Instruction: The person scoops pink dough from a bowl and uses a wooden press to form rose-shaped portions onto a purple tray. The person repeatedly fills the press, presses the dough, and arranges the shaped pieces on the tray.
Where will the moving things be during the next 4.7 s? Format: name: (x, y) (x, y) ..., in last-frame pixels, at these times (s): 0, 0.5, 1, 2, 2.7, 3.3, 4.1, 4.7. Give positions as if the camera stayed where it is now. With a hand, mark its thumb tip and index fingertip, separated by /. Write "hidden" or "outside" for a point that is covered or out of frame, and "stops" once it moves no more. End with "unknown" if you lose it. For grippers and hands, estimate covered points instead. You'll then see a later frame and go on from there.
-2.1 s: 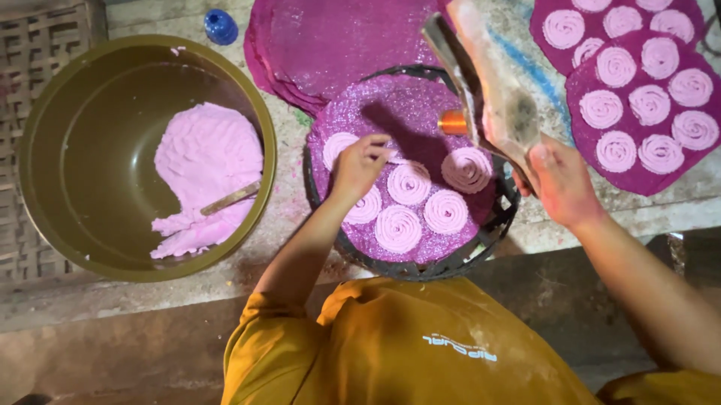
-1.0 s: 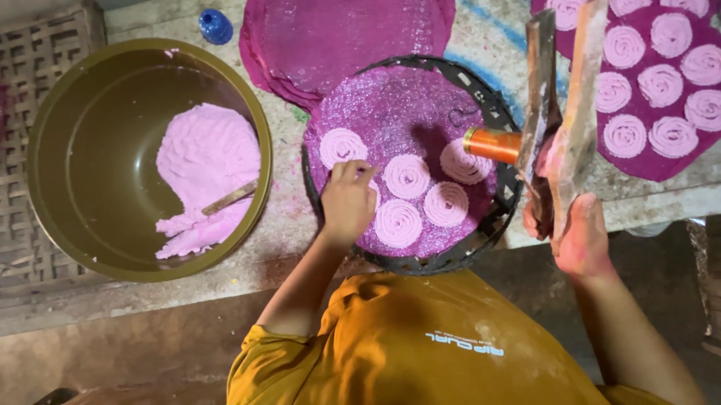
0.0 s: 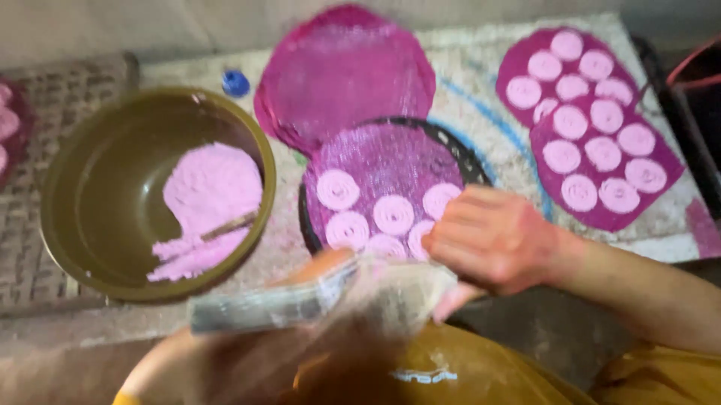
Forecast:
wooden dough press with orange nozzle: (344, 295) (182, 368) (2, 225) outside (28, 232) (4, 232) outside outside
small wooden spatula: (228, 227) (228, 227) (228, 227) (241, 230) (162, 220) (130, 209) (174, 221) (190, 152)
left hand: (375, 309)/(395, 283) (165, 353)/(179, 334) (43, 254)/(44, 238) outside (52, 239)/(22, 202) (18, 234)/outside (7, 221)/outside (21, 224)/outside
right hand: (435, 313)/(435, 244) (208, 401)/(230, 373) (121, 205)/(116, 182) (171, 244)/(180, 233) (76, 237)/(57, 225) (56, 224)/(33, 209) (119, 250)/(112, 230) (124, 187)/(119, 165)

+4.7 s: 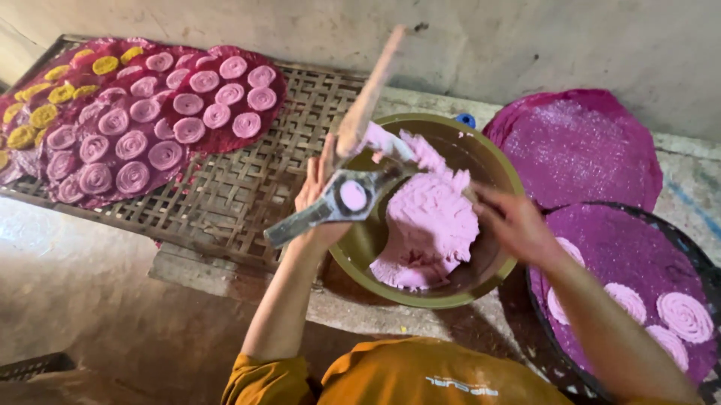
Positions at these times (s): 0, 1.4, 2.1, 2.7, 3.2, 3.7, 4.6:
wooden dough press with orange nozzle: (355, 174) (348, 173) (528, 344) outside outside outside outside
small wooden spatula: (464, 187) (414, 241) (420, 231) stops
round black tray with purple liner: (625, 304) (625, 304) (625, 304) (661, 315) (612, 286) (629, 295) (647, 296)
left hand: (366, 203)/(335, 152) (359, 221)/(357, 189) (524, 356)/(529, 317) (690, 281)/(703, 245) (569, 222)/(559, 212) (560, 320)/(526, 287) (591, 273)/(591, 243)
right hand: (471, 209)/(464, 186) (443, 242)/(422, 222) (592, 404)/(606, 387) outside outside outside outside

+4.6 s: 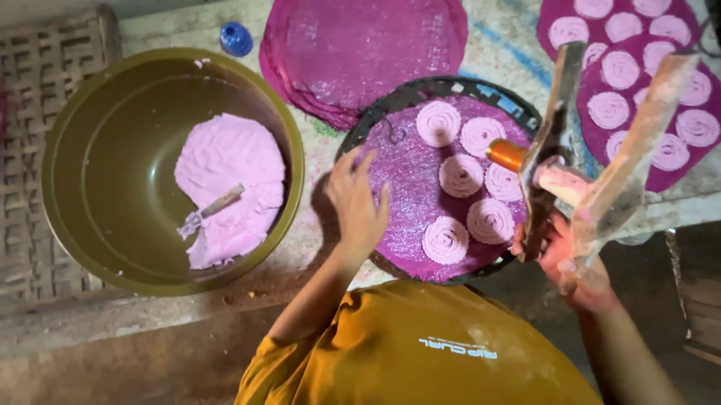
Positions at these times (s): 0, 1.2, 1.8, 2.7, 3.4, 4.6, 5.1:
wooden dough press with orange nozzle: (569, 180) (660, 226) (572, 188) (455, 221) (452, 193) (450, 186) (439, 169)
round black tray with purple liner: (442, 180) (440, 180) (448, 178) (464, 168) stops
left hand: (383, 187)/(369, 158) (465, 86)/(478, 64) (403, 248)/(407, 240) (347, 168)/(396, 112) (340, 149)/(364, 130) (326, 131)/(352, 125) (325, 107)/(349, 97)
right hand: (565, 265)/(530, 207) (617, 298)/(607, 247) (565, 271)/(528, 220) (519, 236)/(469, 255) (516, 209)/(485, 223) (524, 209)/(501, 237) (499, 190)/(476, 211)

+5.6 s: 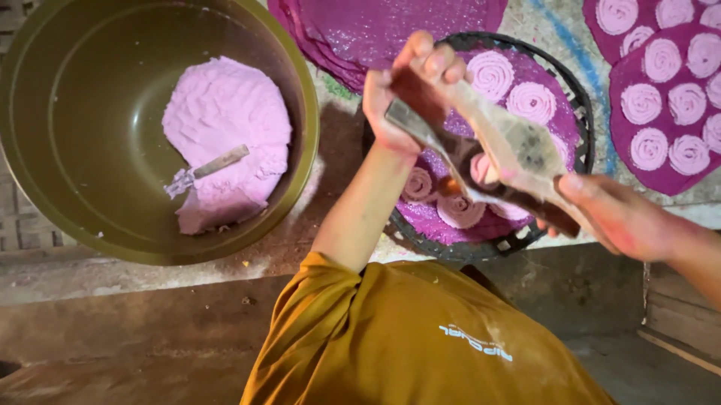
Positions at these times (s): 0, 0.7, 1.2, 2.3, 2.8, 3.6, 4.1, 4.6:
wooden dough press with orange nozzle: (501, 152) (469, 183) (492, 126) (557, 125) (599, 157) (519, 153) (480, 118) (455, 116)
left hand: (387, 73)/(420, 61) (356, 102)/(386, 97) (395, 18)/(423, 20) (394, 177)/(395, 153) (394, 194)/(396, 189) (418, 118)/(439, 75) (393, 45)/(413, 38) (364, 41)/(383, 43)
right hand: (563, 179)/(534, 207) (537, 204)/(506, 237) (545, 161)/(506, 166) (611, 175)/(535, 139) (653, 227)/(574, 162) (578, 192)/(515, 187) (523, 144)/(498, 162) (496, 141)/(483, 169)

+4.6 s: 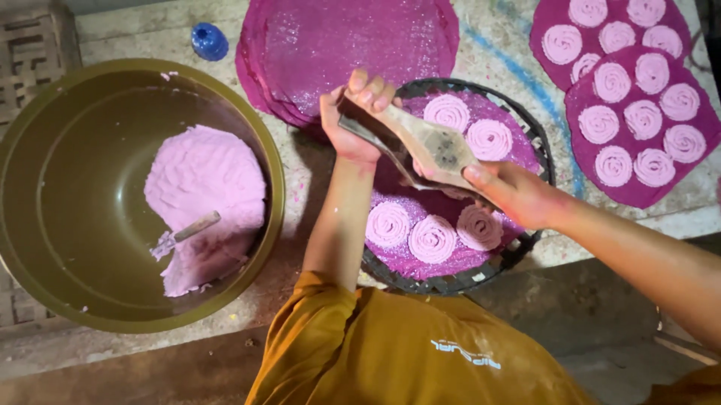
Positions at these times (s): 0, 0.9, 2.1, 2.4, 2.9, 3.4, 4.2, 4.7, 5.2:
wooden dough press with orange nozzle: (430, 151) (466, 130) (437, 144) (494, 140) (550, 150) (520, 129) (563, 125) (625, 157) (640, 174)
left hand: (336, 91)/(354, 92) (367, 67)/(388, 68) (336, 73)/(357, 78) (402, 59)/(422, 64) (460, 42)/(492, 48) (438, 62)/(467, 71) (447, 152)/(455, 140) (457, 146)/(453, 138) (449, 149)/(446, 143)
right hand: (472, 170)/(465, 195) (514, 148)/(518, 188) (482, 159)/(482, 197) (542, 155)/(538, 202) (604, 178)/(572, 211) (573, 163)/(552, 190) (606, 169)/(546, 159) (658, 214)/(596, 177) (671, 233)/(607, 195)

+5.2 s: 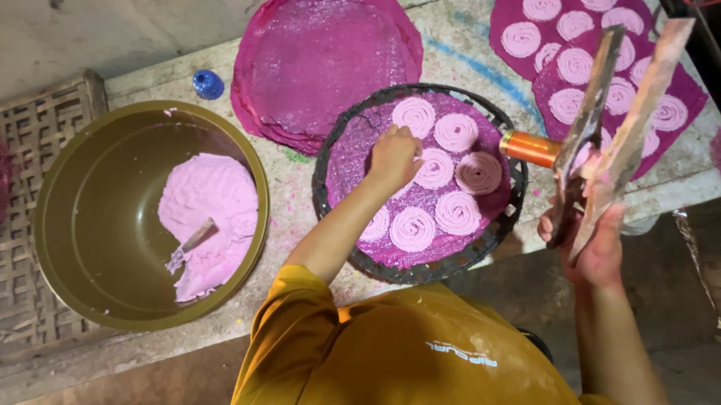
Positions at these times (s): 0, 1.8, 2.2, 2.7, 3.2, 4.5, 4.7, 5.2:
wooden dough press with orange nozzle: (591, 158) (577, 156) (587, 162) (580, 161) (535, 145) (396, 190) (373, 191) (355, 181)
round black tray with purple liner: (420, 183) (420, 183) (420, 183) (420, 183) (418, 182) (406, 175) stops
left hand: (421, 162)/(417, 157) (240, 174)/(242, 150) (384, 159)/(395, 146) (374, 149)/(385, 138) (335, 190)/(329, 177) (274, 196)/(295, 166) (251, 158)/(279, 160) (248, 158)/(274, 168)
right hand: (630, 209)/(569, 183) (610, 213)/(561, 192) (612, 220)/(563, 192) (606, 214)/(557, 191) (568, 191)/(523, 177) (442, 196)/(437, 224) (418, 184)/(432, 219) (389, 184)/(399, 186)

